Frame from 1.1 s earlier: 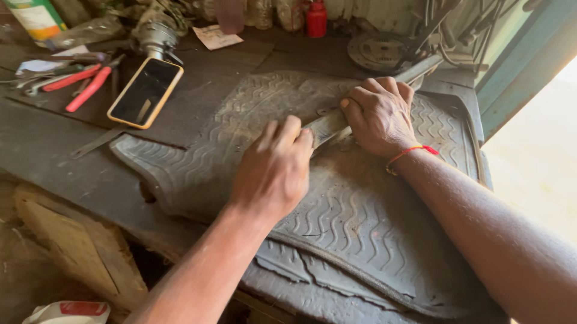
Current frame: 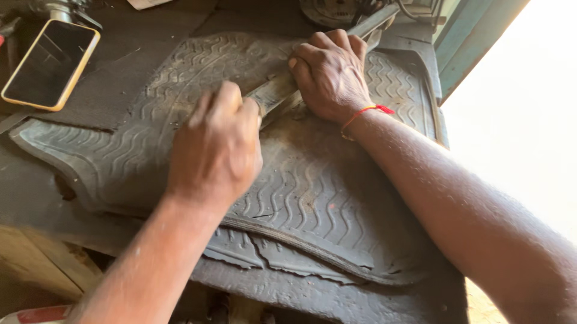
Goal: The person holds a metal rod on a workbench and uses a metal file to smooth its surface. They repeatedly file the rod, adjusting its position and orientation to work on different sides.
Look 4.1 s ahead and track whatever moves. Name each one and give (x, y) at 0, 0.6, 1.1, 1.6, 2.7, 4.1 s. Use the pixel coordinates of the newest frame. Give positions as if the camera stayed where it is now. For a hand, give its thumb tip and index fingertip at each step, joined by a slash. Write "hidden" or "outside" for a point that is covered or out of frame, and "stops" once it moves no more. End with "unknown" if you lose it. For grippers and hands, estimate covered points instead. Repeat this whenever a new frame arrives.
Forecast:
folded brown sandpaper: hidden (191, 59) (232, 106) (260, 111) (222, 135) (254, 110)
left hand: (252, 111)/(246, 120) (188, 63)/(189, 53) (228, 106)/(231, 107) (250, 121)/(253, 112) (215, 136)/(220, 142) (251, 87)/(241, 95)

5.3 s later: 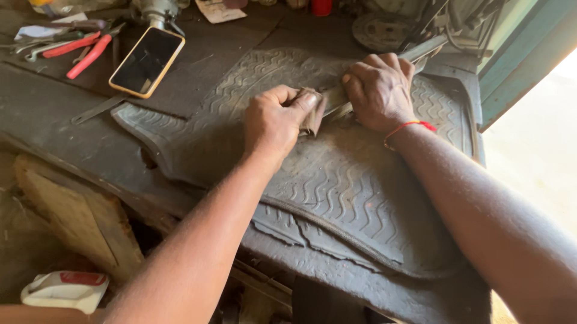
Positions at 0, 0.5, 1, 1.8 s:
folded brown sandpaper: (312, 112) (316, 106) (312, 102) (298, 121)
left hand: (312, 97)/(306, 102) (316, 89)/(308, 103) (309, 84)/(308, 95) (298, 102)/(297, 105)

